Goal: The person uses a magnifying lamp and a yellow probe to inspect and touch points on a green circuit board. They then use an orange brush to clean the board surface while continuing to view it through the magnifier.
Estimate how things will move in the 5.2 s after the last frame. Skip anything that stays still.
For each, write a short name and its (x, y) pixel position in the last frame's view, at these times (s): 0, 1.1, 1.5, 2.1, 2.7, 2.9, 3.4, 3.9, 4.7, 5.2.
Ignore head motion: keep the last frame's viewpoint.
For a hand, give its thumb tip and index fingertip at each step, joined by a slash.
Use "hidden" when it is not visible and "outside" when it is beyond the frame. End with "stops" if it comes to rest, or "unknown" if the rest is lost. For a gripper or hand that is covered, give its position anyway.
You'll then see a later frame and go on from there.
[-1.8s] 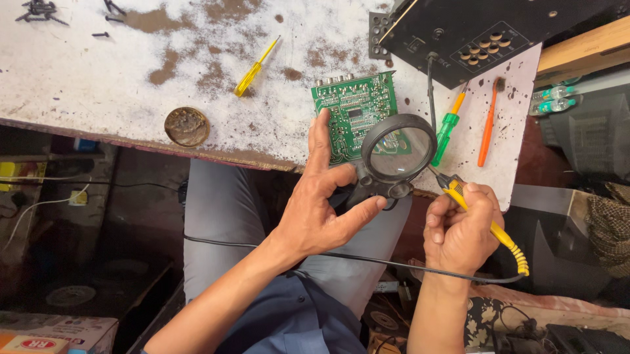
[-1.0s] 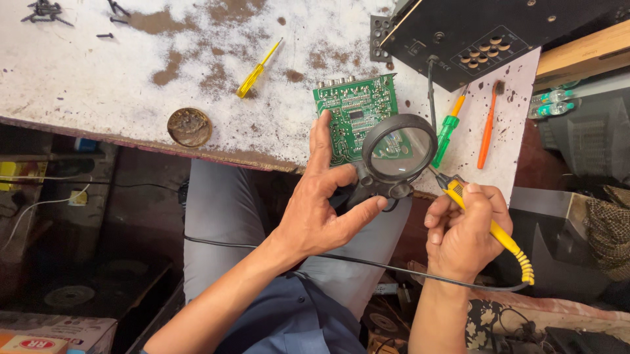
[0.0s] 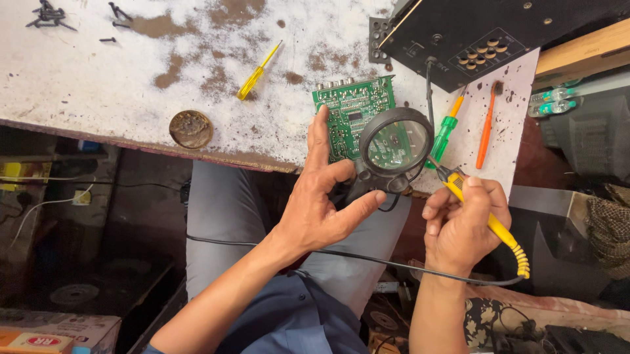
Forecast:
right hand: (476, 180)/(464, 185) (481, 170)/(468, 179) (477, 171)/(464, 181) (481, 172)/(469, 182) (478, 168)/(464, 177) (479, 169)/(465, 179) (480, 170)/(466, 180) (481, 169)/(469, 183) (471, 166)/(458, 178) (479, 168)/(466, 178)

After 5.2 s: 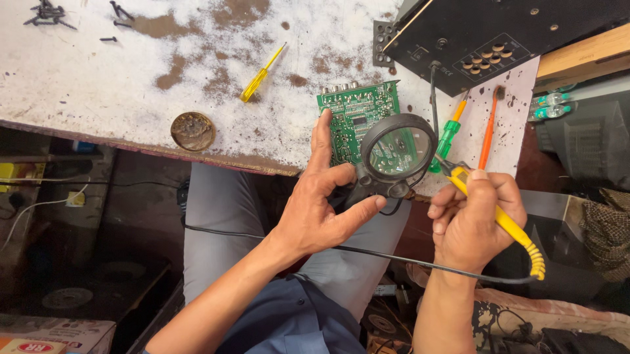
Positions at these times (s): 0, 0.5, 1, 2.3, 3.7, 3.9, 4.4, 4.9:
black magnifying glass: (391, 162) (390, 163) (390, 163) (390, 164) (391, 164) (390, 164) (392, 164) (397, 180)
yellow soldering iron: (480, 199) (482, 202) (477, 199) (481, 205) (479, 204) (479, 205) (487, 209) (494, 238)
left hand: (379, 205)/(355, 192) (378, 205)/(356, 190) (379, 206)/(355, 191) (379, 207)/(357, 191) (381, 207)/(357, 192) (380, 207)/(359, 191) (381, 208)/(358, 192) (386, 221)/(360, 208)
right hand: (484, 172)/(471, 182) (484, 176)/(471, 187) (477, 172)/(465, 185) (482, 178)/(469, 189) (480, 180)/(467, 189) (480, 179)/(466, 189) (491, 187)/(478, 193) (509, 224)/(496, 221)

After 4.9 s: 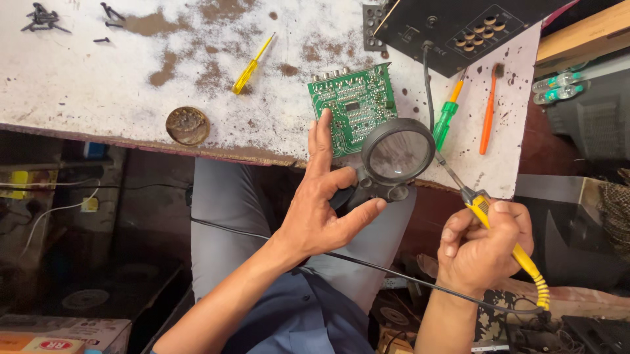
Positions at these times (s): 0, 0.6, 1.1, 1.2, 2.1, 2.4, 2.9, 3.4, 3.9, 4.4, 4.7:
black magnifying glass: (389, 166) (393, 167) (393, 168) (394, 169) (393, 170) (394, 170) (393, 171) (379, 156) (376, 154) (375, 138) (372, 127)
yellow soldering iron: (491, 221) (490, 226) (490, 226) (489, 226) (484, 231) (474, 232) (472, 231) (472, 229) (470, 225) (471, 217) (472, 209)
left hand: (379, 208)/(353, 196) (382, 210)/(358, 198) (382, 209)/(362, 196) (383, 210)/(362, 197) (383, 210)/(361, 197) (381, 211)/(359, 197) (381, 211)/(356, 200) (370, 198)/(345, 191) (368, 196)/(350, 181) (368, 182)/(346, 173) (366, 171)/(346, 159)
right hand: (506, 206)/(493, 205) (503, 214)/(493, 213) (505, 213)/(489, 214) (504, 214)/(489, 215) (495, 215)/(480, 220) (481, 216)/(471, 221) (478, 216)/(467, 220) (482, 215)/(471, 219) (483, 211)/(472, 217) (485, 206)/(472, 209) (489, 199)/(476, 200)

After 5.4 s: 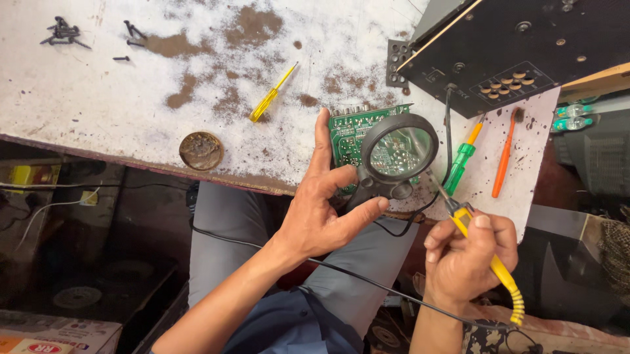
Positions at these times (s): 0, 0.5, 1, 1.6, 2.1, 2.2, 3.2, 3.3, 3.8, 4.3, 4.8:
yellow soldering iron: (472, 231) (467, 213) (467, 212) (476, 217) (469, 219) (467, 218) (460, 212) (461, 213) stops
left hand: (383, 208)/(369, 185) (383, 208)/(365, 187) (382, 209)/(365, 187) (384, 209)/(363, 193) (382, 209)/(364, 190) (381, 209)/(363, 191) (375, 208)/(360, 188) (375, 209)/(360, 189) (374, 209)/(357, 191) (374, 209)/(354, 194) (373, 208)/(353, 194)
right hand: (486, 219)/(472, 220) (477, 195)/(463, 199) (477, 194)/(463, 196) (487, 199)/(474, 200) (480, 202)/(466, 205) (477, 200)/(463, 204) (467, 194)/(456, 199) (470, 195)/(457, 199) (465, 195)/(454, 201) stops

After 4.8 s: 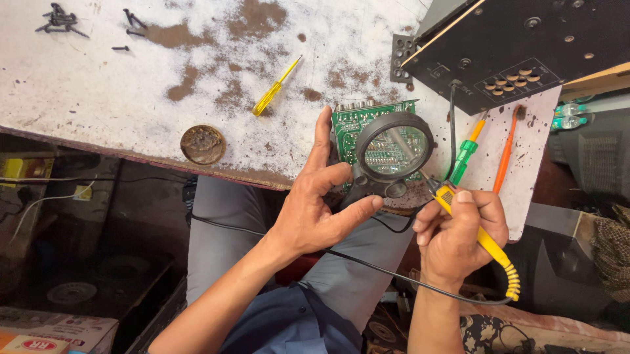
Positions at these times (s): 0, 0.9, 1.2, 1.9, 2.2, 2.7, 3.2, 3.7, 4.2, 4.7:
black magnifying glass: (386, 162) (384, 162) (384, 163) (379, 165) (377, 165) stops
yellow soldering iron: (460, 213) (448, 220) (445, 220) (449, 224) (440, 223) (448, 215) (452, 209) (459, 206) stops
left hand: (376, 204)/(355, 189) (375, 205)/(358, 186) (374, 205)/(354, 190) (368, 207)/(351, 193) (366, 206)/(346, 196) (364, 207)/(345, 195) (365, 208)/(346, 194) (362, 209)/(344, 196) (362, 209)/(336, 200) (362, 207)/(335, 200)
right hand: (468, 195)/(456, 200) (452, 198)/(448, 197) (451, 200)/(448, 197) (455, 205)/(450, 201) (448, 203)/(443, 199) (459, 196)/(448, 202) (460, 193)/(450, 197) (466, 188)/(452, 192) stops

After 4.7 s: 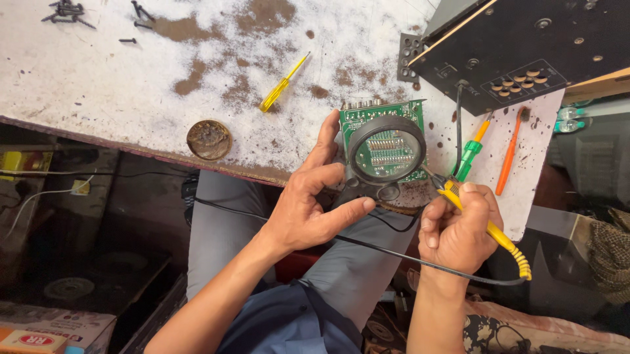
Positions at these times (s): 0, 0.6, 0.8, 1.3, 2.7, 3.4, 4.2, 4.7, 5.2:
black magnifying glass: (379, 164) (333, 189) (326, 246) (21, 283) (231, 209) (283, 204) (351, 179) (262, 34) (262, 47)
yellow soldering iron: (470, 208) (456, 245) (383, 321) outside outside stops
green circuit board: (383, 144) (409, 147) stops
small yellow screwdriver: (283, 84) (283, 84) (283, 84) (283, 84) (357, 266) (388, 258) (580, 205) (518, 164) (500, 180)
orange brush: (510, 151) (510, 151) (510, 151) (510, 151) (510, 151) (510, 151) (510, 151) (551, 145) (602, 175)
left hand: (368, 205)/(341, 197) (330, 233)/(338, 197) (311, 275)/(327, 262) (65, 290)/(69, 264) (285, 251)/(260, 224) (328, 250)/(302, 221) (356, 220)/(346, 214) (272, 83)/(236, 73) (328, 135)/(297, 97)
right hand: (474, 188)/(461, 193) (469, 219)/(463, 213) (384, 213)/(402, 201) (86, 72)/outside (353, 255)/(357, 240) (399, 248)/(396, 237) (545, 196)/(545, 188) (516, 161)/(527, 148) (575, 163)/(573, 166)

